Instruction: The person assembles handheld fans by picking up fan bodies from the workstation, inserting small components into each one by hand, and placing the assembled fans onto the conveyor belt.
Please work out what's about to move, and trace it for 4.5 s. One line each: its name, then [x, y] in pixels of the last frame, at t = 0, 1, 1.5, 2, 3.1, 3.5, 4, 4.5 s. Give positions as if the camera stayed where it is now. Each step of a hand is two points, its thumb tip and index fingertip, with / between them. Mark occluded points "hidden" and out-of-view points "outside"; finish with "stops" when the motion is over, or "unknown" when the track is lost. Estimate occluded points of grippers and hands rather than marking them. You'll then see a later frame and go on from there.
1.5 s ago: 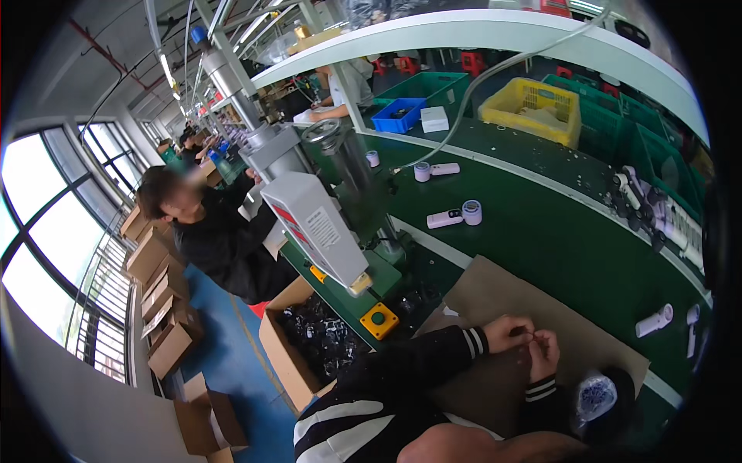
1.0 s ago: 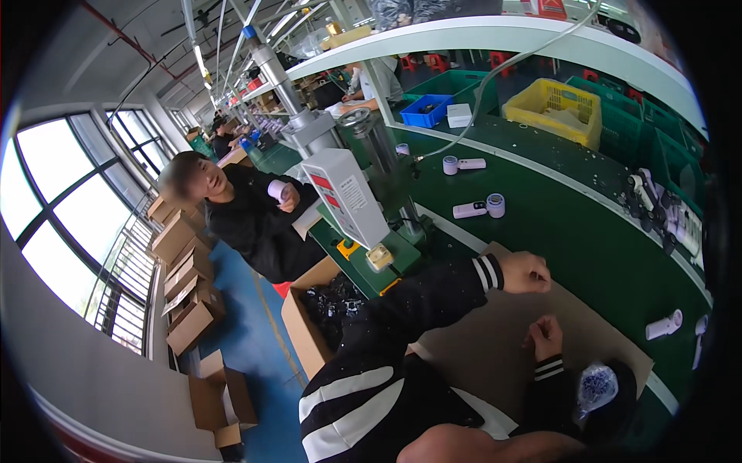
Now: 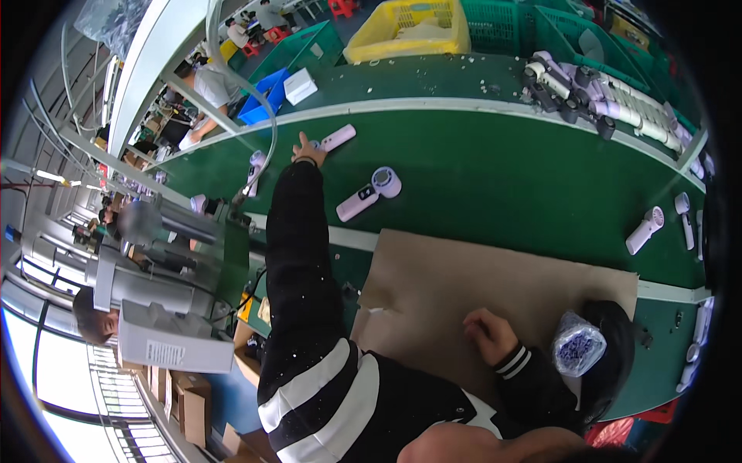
lilac handheld fan: [329, 144] [433, 300] [437, 286] [437, 286] [436, 304] [447, 294] [460, 255] [466, 257]
small black display cover: hidden hidden hidden [333, 278] [433, 310] [432, 308] [448, 276] [452, 275]
left hand: [322, 149]/[303, 136] [421, 277]/[443, 268] [364, 289]/[354, 277] [353, 277]/[346, 271] [425, 301]/[424, 288] [437, 299]/[431, 285] [455, 264]/[451, 243] [459, 264]/[456, 240]
right hand: [472, 327]/[470, 323] [475, 311]/[476, 310] [444, 306]/[445, 301] [443, 284]/[443, 282] [440, 297]/[445, 297] [451, 290]/[454, 277] [470, 257]/[468, 238] [477, 257]/[478, 234]

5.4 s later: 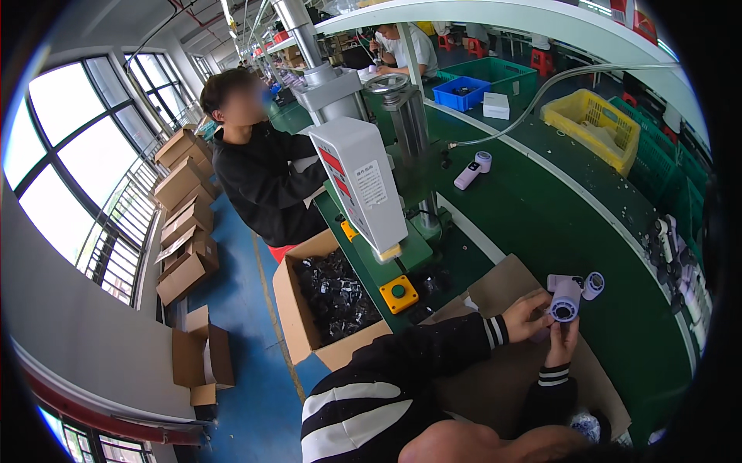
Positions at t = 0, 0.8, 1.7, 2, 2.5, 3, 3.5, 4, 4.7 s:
lilac handheld fan: [559, 310] [560, 296] [579, 242] [579, 244] [590, 279] stops
small black display cover: hidden hidden [583, 243] [579, 245] [592, 277] stops
left hand: [549, 321]/[556, 308] [547, 316]/[551, 305] [565, 243]/[569, 228] [559, 252]/[562, 232] [566, 312]/[577, 306] [562, 298]/[569, 296] [348, 247]/[351, 241] [540, 370]/[559, 370] [555, 328]/[572, 306]
right hand: [557, 324]/[565, 309] [548, 325]/[554, 309] [519, 327]/[524, 313] [524, 329]/[525, 318] [522, 333]/[521, 331] [520, 337]/[519, 333] [523, 326]/[519, 327] [510, 334]/[510, 325] [593, 440]/[591, 444]

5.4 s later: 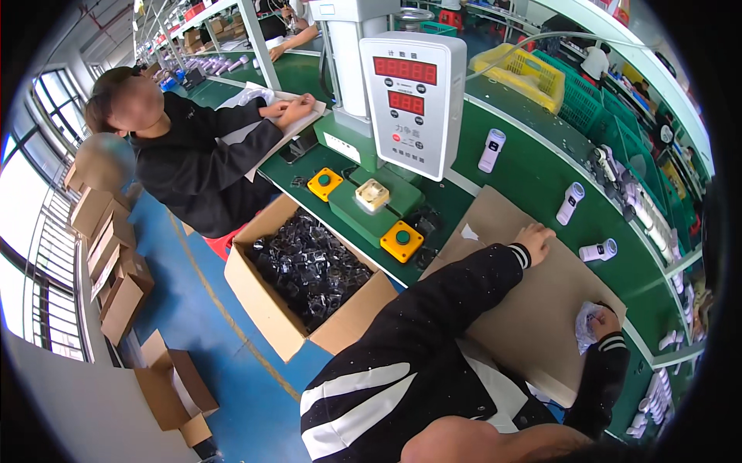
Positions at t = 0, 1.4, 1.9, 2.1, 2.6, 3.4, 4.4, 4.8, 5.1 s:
tiny purple button: hidden hidden hidden [553, 268] [551, 270] [550, 270] [540, 268] stops
left hand: [543, 247]/[550, 236] [547, 270]/[560, 256] [546, 269]/[560, 258] [546, 272]/[561, 260] [544, 271]/[561, 261] [545, 272]/[557, 267] [535, 269]/[542, 266] stops
right hand: [594, 323]/[596, 321] [549, 275]/[547, 273] [549, 273]/[549, 268] [551, 277]/[551, 270] [550, 276]/[551, 270] [551, 276]/[555, 264] [540, 273]/[542, 263] stops

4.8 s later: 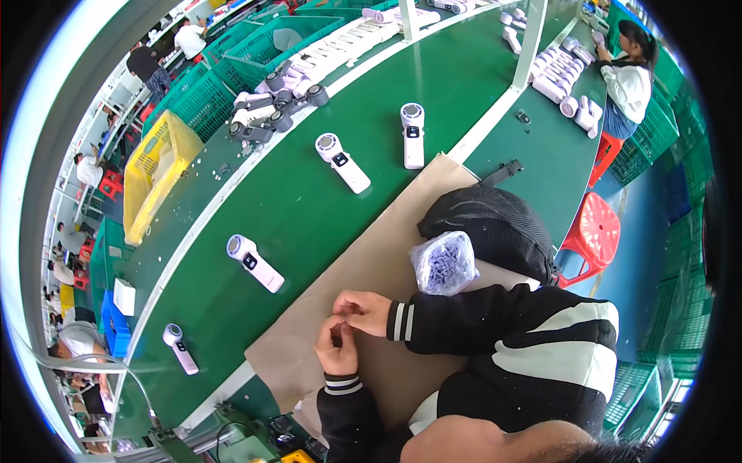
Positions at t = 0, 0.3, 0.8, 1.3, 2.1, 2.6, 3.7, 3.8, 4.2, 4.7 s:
left hand: [347, 328]/[344, 320] [347, 329]/[345, 321] [363, 323]/[359, 312] [354, 327]/[349, 323] [354, 330]/[348, 318] [354, 330]/[347, 318] [373, 329]/[376, 325] [369, 331]/[372, 328] [349, 336]/[355, 335] [347, 340]/[347, 336]
right hand: [352, 320]/[339, 315] [350, 322]/[339, 318] [368, 313]/[352, 306] [365, 314]/[350, 311] [366, 310]/[358, 312] [363, 315]/[348, 312] [343, 337]/[329, 330] [342, 338]/[329, 330] [343, 330]/[333, 320] [349, 331]/[339, 320]

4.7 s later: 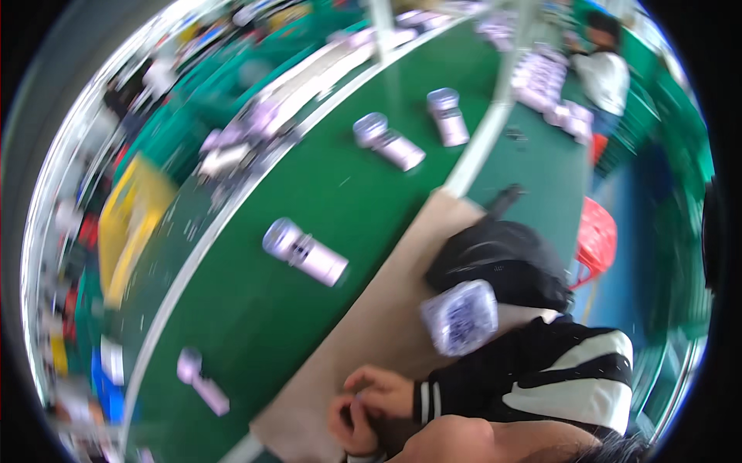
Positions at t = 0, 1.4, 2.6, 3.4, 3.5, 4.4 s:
tiny purple button: hidden [370, 382] [360, 391] stops
right hand: [362, 395]/[349, 385] [377, 379]/[361, 353] [378, 379]/[359, 361] [375, 381]/[357, 370] [376, 382]/[358, 372] [380, 379]/[362, 373]

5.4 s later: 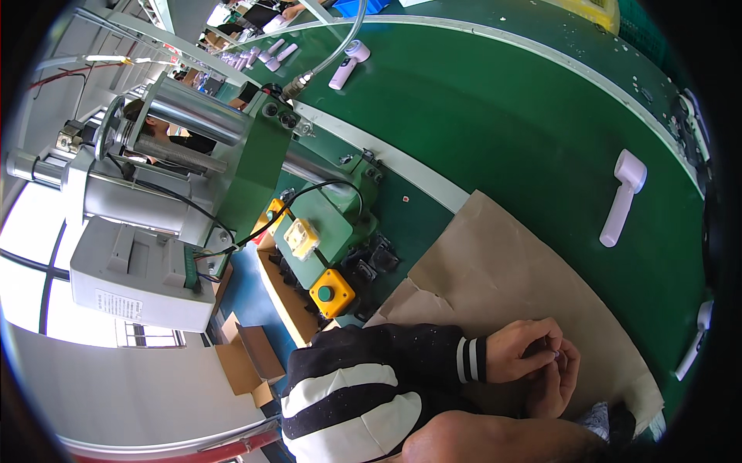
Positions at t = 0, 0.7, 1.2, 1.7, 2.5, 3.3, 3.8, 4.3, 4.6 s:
right hand: [552, 363]/[558, 340] [551, 363]/[557, 341] [550, 363]/[556, 341] [549, 363]/[556, 340] [549, 363]/[557, 340] [548, 363]/[548, 351] [549, 365]/[545, 360] [546, 366]/[549, 355] [545, 367]/[552, 351]

